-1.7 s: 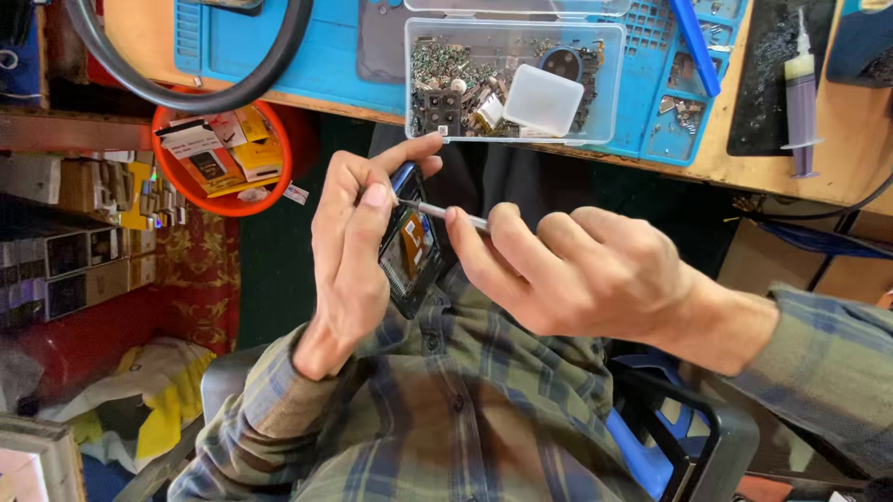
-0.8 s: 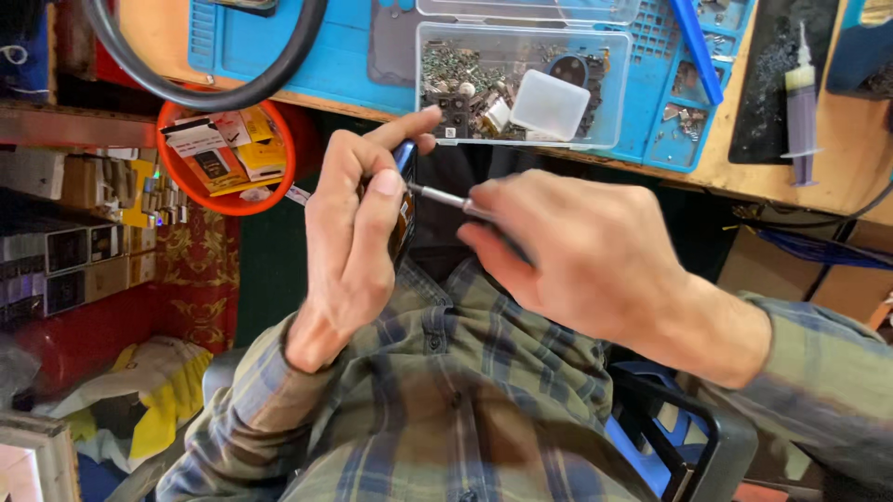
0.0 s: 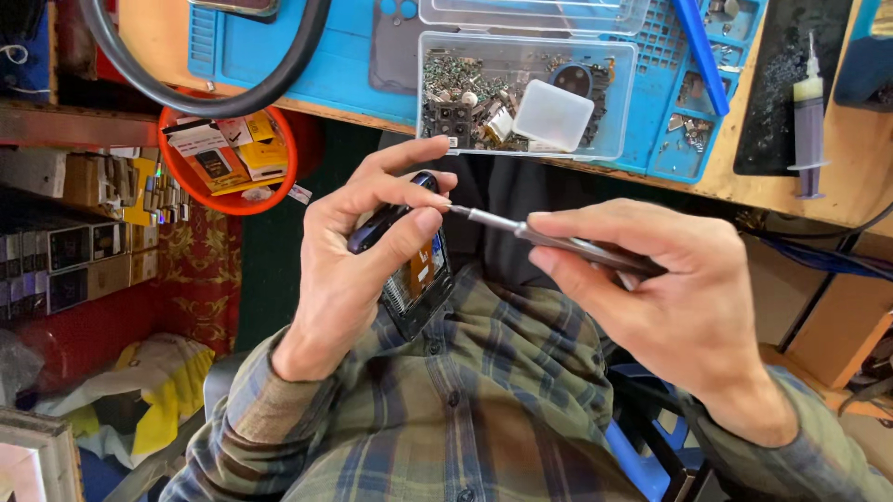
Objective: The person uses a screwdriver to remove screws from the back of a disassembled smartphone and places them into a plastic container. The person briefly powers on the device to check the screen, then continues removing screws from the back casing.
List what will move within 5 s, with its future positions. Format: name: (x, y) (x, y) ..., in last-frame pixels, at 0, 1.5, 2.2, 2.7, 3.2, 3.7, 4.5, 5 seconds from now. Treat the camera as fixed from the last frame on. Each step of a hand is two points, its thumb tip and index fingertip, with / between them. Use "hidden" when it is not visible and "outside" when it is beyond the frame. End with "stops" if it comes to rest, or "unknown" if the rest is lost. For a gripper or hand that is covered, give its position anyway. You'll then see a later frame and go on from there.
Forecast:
dark blue smartphone with exposed battery: (412, 262) (419, 264) (418, 263) (417, 265) (419, 279) (419, 279) (419, 268) (418, 264)
silver precision screwdriver: (555, 240) (543, 241) (542, 239) (548, 241) (537, 245) stops
left hand: (435, 213)/(442, 209) (370, 182)/(413, 134) (376, 188)/(410, 134) (352, 179)/(407, 137) (360, 177)/(416, 136) (361, 181)/(415, 132) (374, 196)/(416, 133) (374, 194)/(415, 134)
right hand: (538, 254)/(537, 228) (534, 242)/(539, 227) (530, 240)/(534, 223) (576, 251)/(549, 234) (560, 252)/(535, 237) (552, 247)/(531, 229) stops

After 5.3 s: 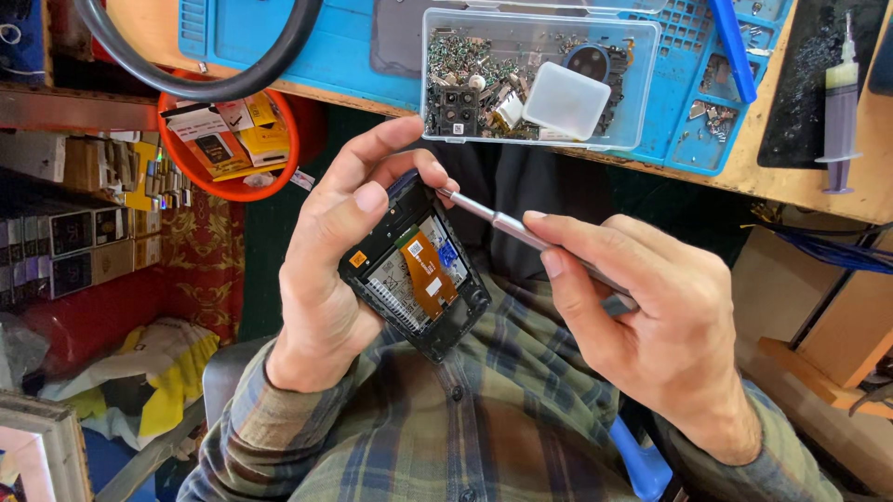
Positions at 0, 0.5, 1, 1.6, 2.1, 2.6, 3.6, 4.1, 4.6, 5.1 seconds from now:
silver precision screwdriver: (539, 243) (540, 242) (541, 245) (536, 246) (547, 259) (549, 263) (556, 259) (561, 266) (565, 256) (548, 252)
left hand: (371, 193)/(417, 126) (358, 193)/(407, 123) (342, 180)/(412, 124) (345, 183)/(408, 121) (416, 208)/(425, 203) (425, 212)/(421, 218) (424, 211)/(445, 206) (436, 220)/(429, 218) (391, 195)/(428, 124) (391, 199)/(428, 128)
right hand: (553, 250)/(534, 224) (556, 257)/(538, 225) (557, 257)/(541, 226) (560, 259)/(543, 231) (563, 271)/(546, 239) (559, 274)/(549, 244) (589, 265)/(567, 249) (558, 280)/(558, 247) (566, 261)/(566, 238) (551, 260)/(551, 236)

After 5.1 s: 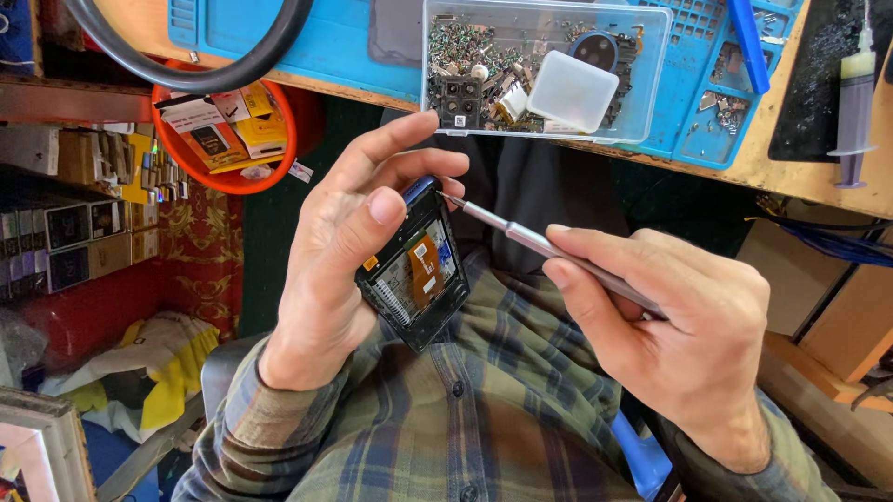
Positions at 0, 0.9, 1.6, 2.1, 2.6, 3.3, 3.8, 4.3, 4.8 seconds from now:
dark blue smartphone with exposed battery: (413, 265) (415, 259) (399, 238) (403, 243) (402, 235) (399, 254) (395, 251) (392, 246) (398, 263)
silver precision screwdriver: (553, 252) (566, 231) (515, 245) (502, 256) (510, 239) (491, 240) (505, 239) (501, 247) (500, 247)
left hand: (390, 200)/(429, 123) (356, 186)/(430, 148) (352, 226)/(424, 169) (386, 265)/(442, 190) (370, 241)/(431, 176) (375, 244)/(429, 186) (379, 245)/(428, 184) (386, 245)/(427, 192) (381, 250)/(434, 197)
right hand: (555, 260)/(556, 236) (598, 243)/(597, 204) (515, 251)/(511, 250) (512, 249)/(491, 275) (502, 245)/(498, 225) (484, 232)/(457, 230) (480, 241)/(456, 213) (488, 242)/(449, 220) (482, 248)/(458, 227)

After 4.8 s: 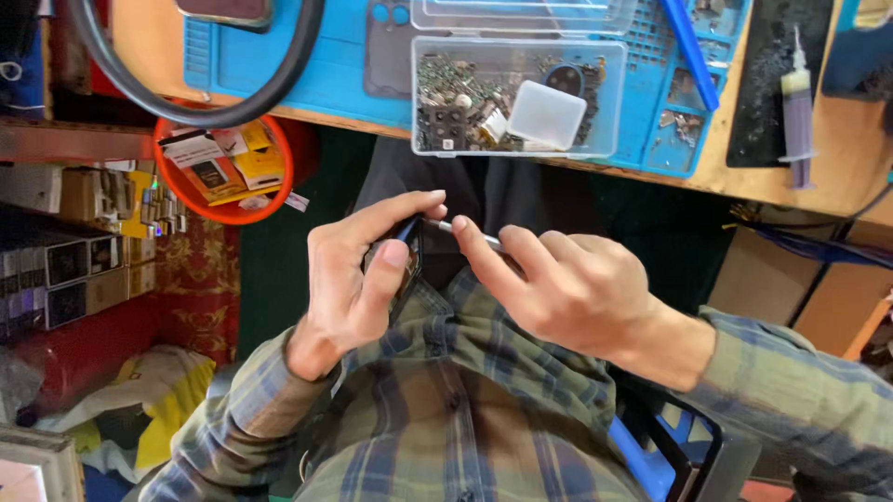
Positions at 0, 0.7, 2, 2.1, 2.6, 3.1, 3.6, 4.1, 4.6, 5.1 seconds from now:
dark blue smartphone with exposed battery: (407, 261) (354, 225) (386, 238) (388, 236) (382, 229) (384, 232) (382, 232) (386, 248) (403, 264) (410, 277)
silver precision screwdriver: (498, 245) (538, 214) outside (598, 73) (534, 100) (633, 37) (578, 91) (585, 112) (528, 227) (537, 242)
left hand: (394, 246)/(437, 203) (178, 179)/(237, 108) (338, 158)/(409, 163) (340, 155)/(412, 160) (333, 152)/(410, 158) (335, 155)/(408, 160) (335, 158)/(398, 171) (378, 172)/(383, 198) (399, 178)/(419, 187) (412, 201)/(411, 202)
right hand: (482, 247)/(460, 229) (486, 250)/(494, 237) (660, 36)/outside (597, 79)/(585, 59) (547, 103)/(521, 70) (633, 53)/(653, 33) (569, 84)/(575, 79) (574, 121)/(585, 108) (538, 241)/(544, 227) (543, 255)/(547, 239)

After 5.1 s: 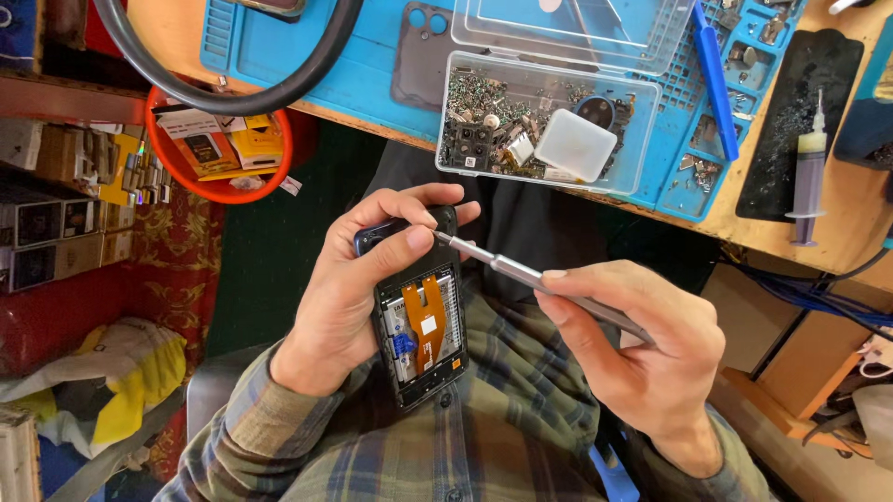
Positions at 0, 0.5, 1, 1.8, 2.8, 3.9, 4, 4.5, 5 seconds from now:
dark blue smartphone with exposed battery: (416, 310) (400, 311) (403, 299) (402, 280) (402, 275) (414, 281) (414, 278) (410, 259) (414, 270)
silver precision screwdriver: (544, 284) (544, 275) (585, 296) (513, 308) (507, 301) (519, 275) (515, 282) (500, 307) (485, 308)
left hand: (426, 233)/(425, 234) (415, 253)/(442, 204) (425, 266)/(438, 197) (436, 250)/(433, 188) (431, 246)/(433, 186) (410, 261)/(441, 187) (411, 262)/(443, 187) (416, 268)/(460, 206) (416, 280)/(464, 224)
right hand: (548, 297)/(555, 283) (555, 296)/(551, 272) (607, 320)/(617, 306) (542, 331)/(551, 318) (537, 325)/(539, 314) (520, 291)/(580, 275) (515, 299)/(569, 295) (493, 313)/(488, 311) (487, 297)/(466, 312)

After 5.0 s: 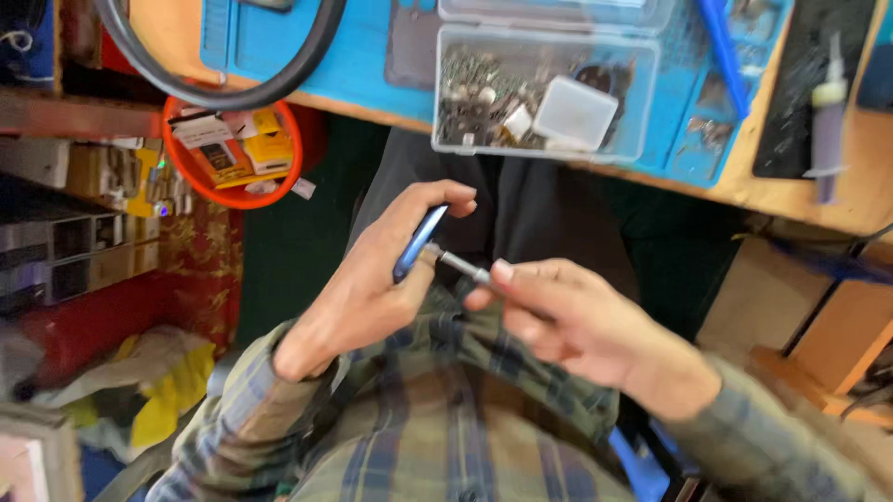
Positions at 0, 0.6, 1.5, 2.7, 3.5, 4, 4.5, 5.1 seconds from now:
dark blue smartphone with exposed battery: (420, 245) (399, 236) (357, 225) (369, 236) (364, 244) stops
silver precision screwdriver: (495, 283) (476, 263) (535, 122) (634, 73) (552, 94) (565, 70) (529, 77) (658, 80)
left hand: (423, 256)/(467, 196) (410, 239)/(450, 183) (378, 199)/(402, 170) (335, 186)/(367, 176) (327, 195)/(359, 185) (326, 193)/(356, 184) (320, 197)/(352, 186) (318, 193)/(350, 181)
right hand: (496, 272)/(476, 289) (479, 274)/(479, 255) (548, 128)/(534, 72) (644, 88)/(649, 36) (568, 100)/(546, 69) (588, 90)/(556, 75) (561, 88)/(535, 73) (646, 82)/(654, 63)

